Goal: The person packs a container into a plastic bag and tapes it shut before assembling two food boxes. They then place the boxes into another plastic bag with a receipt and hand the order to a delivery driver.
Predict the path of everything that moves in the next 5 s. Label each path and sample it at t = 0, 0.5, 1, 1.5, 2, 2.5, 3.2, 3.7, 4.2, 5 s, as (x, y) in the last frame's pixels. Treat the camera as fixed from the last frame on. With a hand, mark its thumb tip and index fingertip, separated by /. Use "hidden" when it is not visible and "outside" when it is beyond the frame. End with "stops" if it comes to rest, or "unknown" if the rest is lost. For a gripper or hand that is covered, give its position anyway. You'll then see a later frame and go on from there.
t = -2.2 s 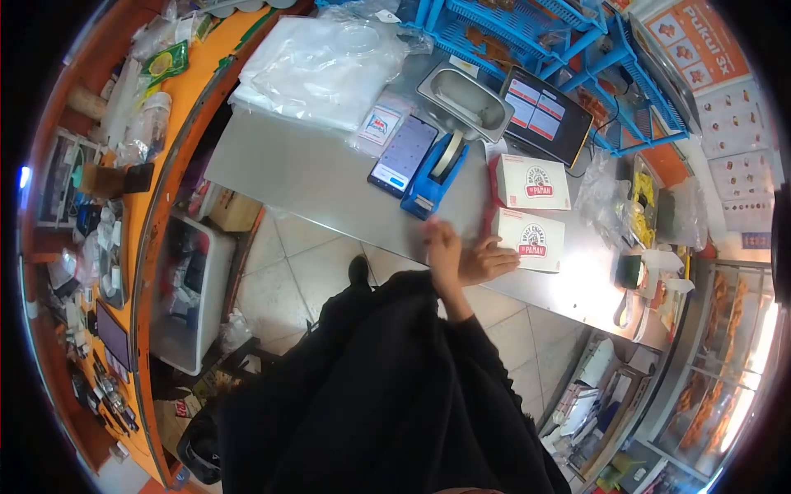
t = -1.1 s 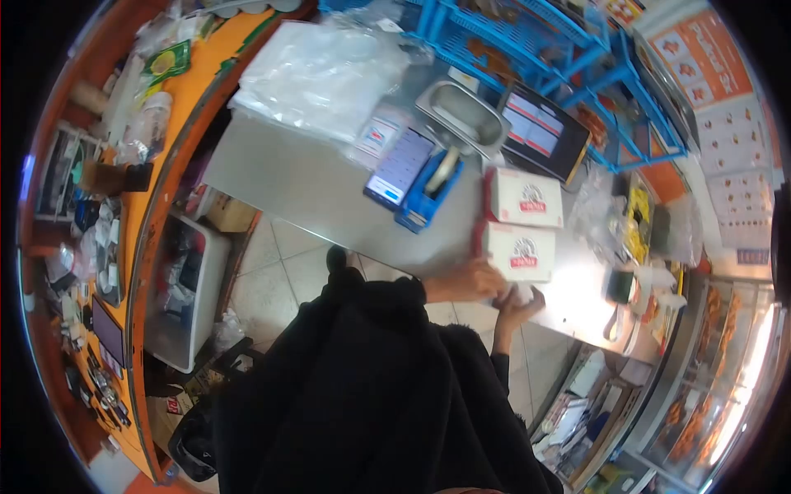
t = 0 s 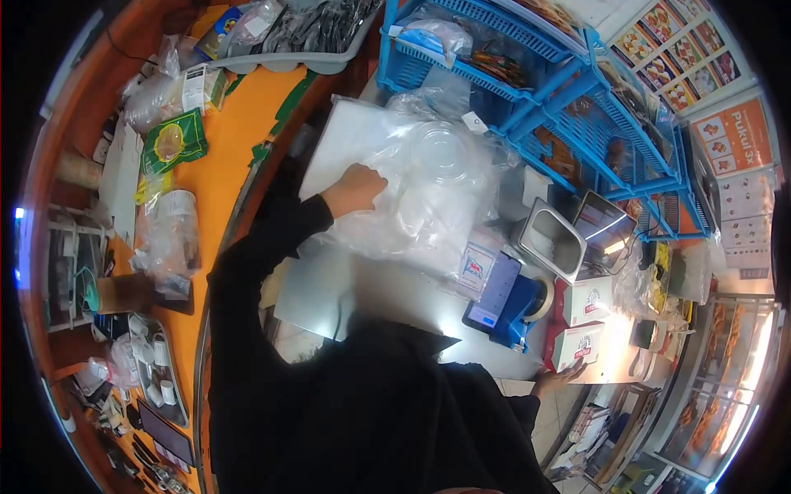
clear plastic carrier bag: (398, 191) (399, 196) (396, 197) (393, 197) (479, 383) (517, 344) (544, 403) (541, 411) (547, 406) (543, 428)
left hand: (371, 196)/(373, 187) (369, 197)/(371, 190) (379, 187)/(381, 184) (371, 63)/(357, 56) (582, 387)/(601, 353) (458, 380)/(485, 339) (515, 404)/(518, 393) (510, 432)/(514, 430) (515, 442)/(528, 429) (494, 448)/(512, 448)
right hand: (572, 370)/(581, 356) (573, 371)/(583, 357) (572, 371)/(583, 359) (574, 371)/(584, 359) (487, 335)/(551, 285) (557, 346)/(547, 352) (568, 411)/(582, 416) (581, 406)/(581, 410) (569, 406)/(560, 409) (559, 401)/(572, 386)

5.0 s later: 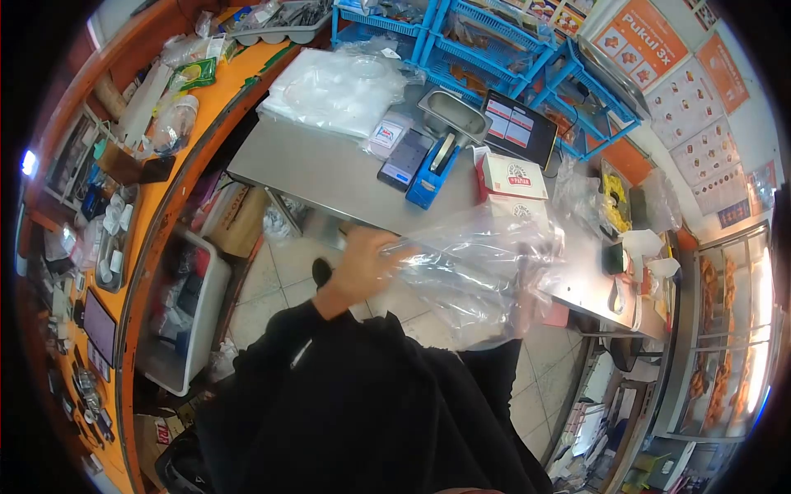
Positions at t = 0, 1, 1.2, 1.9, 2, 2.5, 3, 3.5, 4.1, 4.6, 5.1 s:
red and white food box: (515, 219) (506, 225) (512, 234) (535, 231) (494, 212) (499, 154) (491, 149) (501, 151) hidden hidden hidden
red and white food box: (513, 177) (513, 177) (513, 177) (513, 177) (513, 177) (513, 177) (510, 174) (611, 161) (491, 237) (510, 185) (481, 233)
clear plastic carrier bag: (476, 274) (415, 258) (450, 255) (493, 249) (473, 244) (522, 168) (508, 167) (513, 177) (500, 217) (521, 196) (493, 234)
left hand: (396, 259)/(412, 240) (403, 233)/(417, 222) (450, 213)/(462, 191) (491, 184)/(496, 182) (484, 170)/(497, 172) (502, 141)/(505, 149) (498, 178)/(505, 175) (502, 170)/(505, 156) (516, 194)/(532, 160) (514, 176)/(517, 157) (430, 213)/(438, 215)
right hand: (495, 255)/(509, 242) (497, 250)/(514, 212) (492, 242)/(502, 196) (517, 260)/(555, 232) (459, 248)/(515, 203) (555, 230)/(553, 210) (512, 196)/(501, 149) (596, 196)/(618, 153) (490, 256)/(480, 213) (581, 233)/(571, 211) (524, 252)/(520, 244)

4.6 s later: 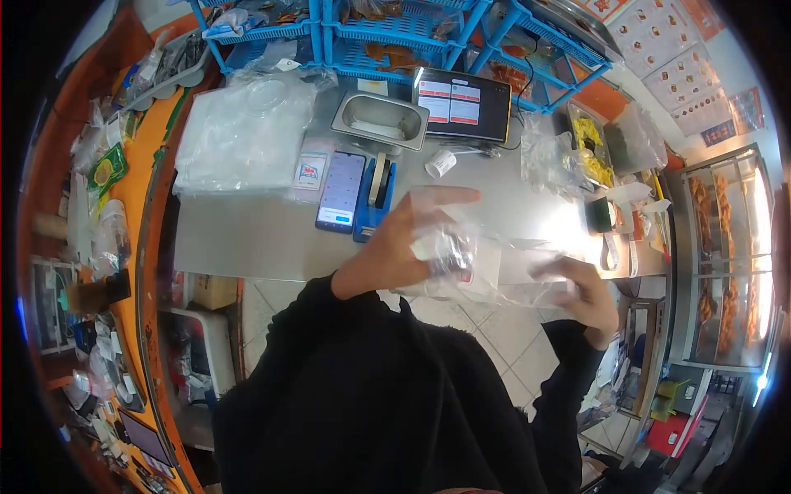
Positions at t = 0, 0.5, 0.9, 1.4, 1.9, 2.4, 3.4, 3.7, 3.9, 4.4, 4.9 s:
red and white food box: (457, 264) (445, 261) (435, 256) stops
clear plastic carrier bag: (476, 262) (459, 253) (452, 250) (448, 245) (442, 246) (445, 259) (443, 249) stops
white paper receipt: (440, 163) (440, 163) (440, 163) (440, 163) (440, 163) (440, 163) (489, 160) (430, 161) stops
left hand: (459, 266)/(459, 238) (381, 264)/(392, 254) (377, 269)/(392, 263) (378, 265)/(388, 252) (370, 263)/(381, 251) (418, 283)/(378, 211) (429, 277)/(438, 260) (418, 280)/(423, 257) (326, 252)/(320, 232) (204, 201)/(199, 191) (211, 204)/(206, 194)
right hand: (553, 305)/(541, 264) (497, 265)/(492, 253) (482, 257)/(482, 258) (471, 267)/(477, 251) (476, 260)/(478, 245) (517, 280)/(495, 266) (505, 162)/(508, 139) (467, 179)/(467, 159) (456, 143)/(456, 127) (282, 58)/(283, 54) (286, 58)/(292, 58)

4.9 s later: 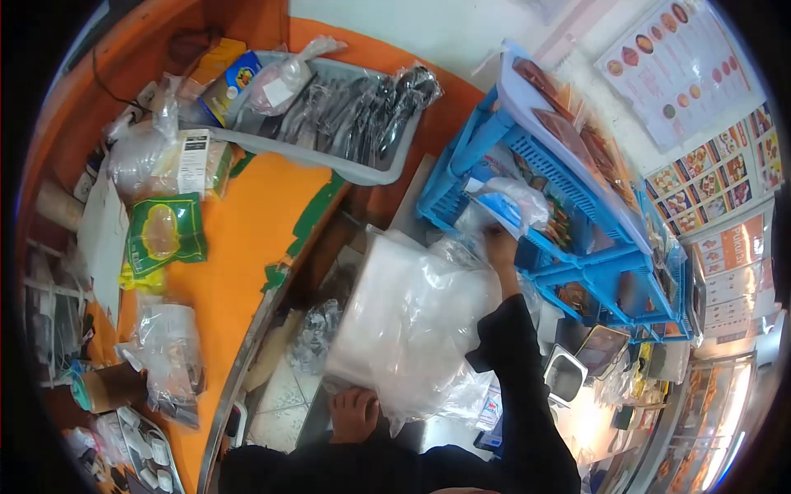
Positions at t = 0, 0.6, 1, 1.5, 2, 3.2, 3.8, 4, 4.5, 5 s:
red and white food box: (549, 477) (549, 477) (549, 477) (549, 477) (549, 477) (549, 477) (549, 477) (549, 477) (543, 477) outside
clear plastic carrier bag: (557, 475) (557, 475) (557, 475) (557, 475) (559, 474) (566, 486) (543, 471) (560, 486) (532, 448) (528, 477)
small thin clear plastic bag: (476, 222) (491, 242) (505, 444) outside outside hidden hidden hidden hidden hidden
left hand: (375, 406)/(371, 395) (374, 404)/(373, 397) (463, 453)/(465, 428) outside/(561, 487) outside outside outside outside (538, 471)/(545, 457) (548, 488)/(566, 473)
right hand: (488, 227)/(491, 227) (532, 239)/(531, 234) (548, 439)/(541, 432) outside outside outside (526, 488)/(526, 480) outside (552, 477)/(567, 460) (545, 493)/(550, 489)

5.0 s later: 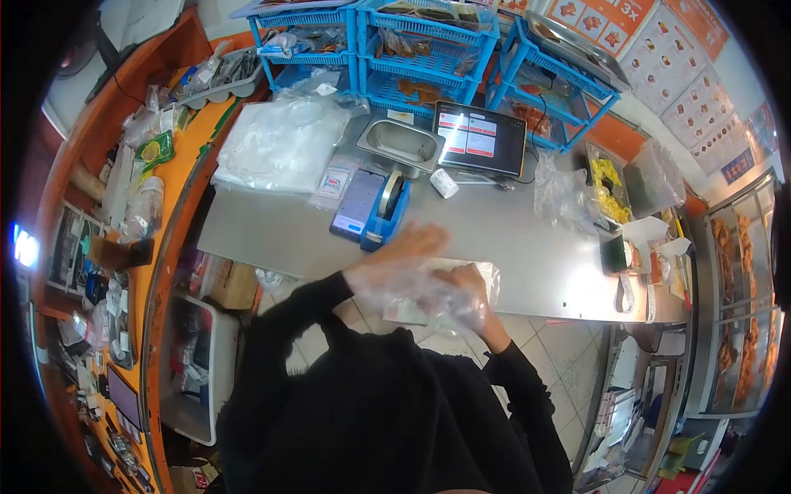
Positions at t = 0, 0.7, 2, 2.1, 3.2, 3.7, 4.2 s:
red and white food box: (439, 290) (354, 278) (216, 176) (215, 174) (185, 182) stops
clear plastic carrier bag: (429, 293) (341, 284) (250, 215) (248, 214) (252, 217) (242, 205) (247, 209)
left hand: (435, 282)/(450, 249) (354, 300)/(379, 273) (236, 207)/(234, 198) (233, 205)/(232, 198) (226, 207)/(230, 200) (230, 194)/(238, 194) (232, 195)/(243, 199)
right hand: (441, 300)/(437, 283) (410, 190)/(394, 198) (401, 156)/(404, 155) (399, 155)/(401, 154) (257, 215)/(250, 197) (216, 216)/(212, 203) (228, 203)/(229, 201)

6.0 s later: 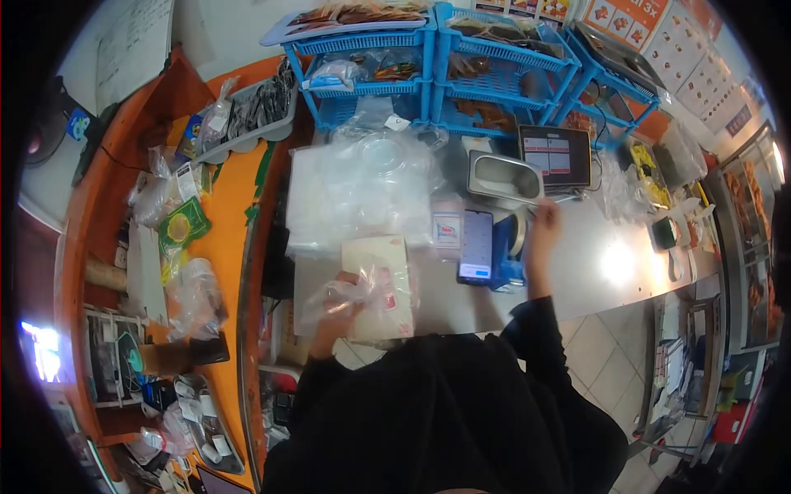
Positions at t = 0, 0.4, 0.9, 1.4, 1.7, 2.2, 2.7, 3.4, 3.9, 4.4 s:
red and white food box: (376, 287) (381, 287) (377, 310) (370, 306) stops
clear plastic carrier bag: (361, 290) (382, 290) (376, 312) stops
white paper receipt: (544, 205) (560, 207) (405, 305) (408, 287) (405, 286) (397, 286) (387, 284) (389, 282) (402, 292) (402, 292)
strip of clear tape: hidden hidden hidden (510, 259) (511, 263) (499, 307) (366, 262) hidden hidden hidden
strip of clear tape: hidden hidden hidden hidden hidden hidden hidden hidden (510, 297) (437, 311)
left hand: (362, 302)/(360, 288) (413, 313)/(412, 291) (400, 327)/(395, 308) (419, 302)/(404, 277) (421, 301)/(407, 274) (413, 306)/(400, 280) (413, 306)/(395, 283) (415, 315)/(405, 287) (383, 320)/(375, 289) (360, 296)/(364, 293)
right hand: (530, 211)/(531, 208) (556, 216)/(556, 208) (410, 306)/(383, 291) (509, 267)/(511, 273) (515, 265)/(512, 277) (499, 298)/(497, 310) (363, 263)/(351, 228) (513, 267)/(512, 272) (510, 294)/(506, 306) (438, 306)/(442, 320)

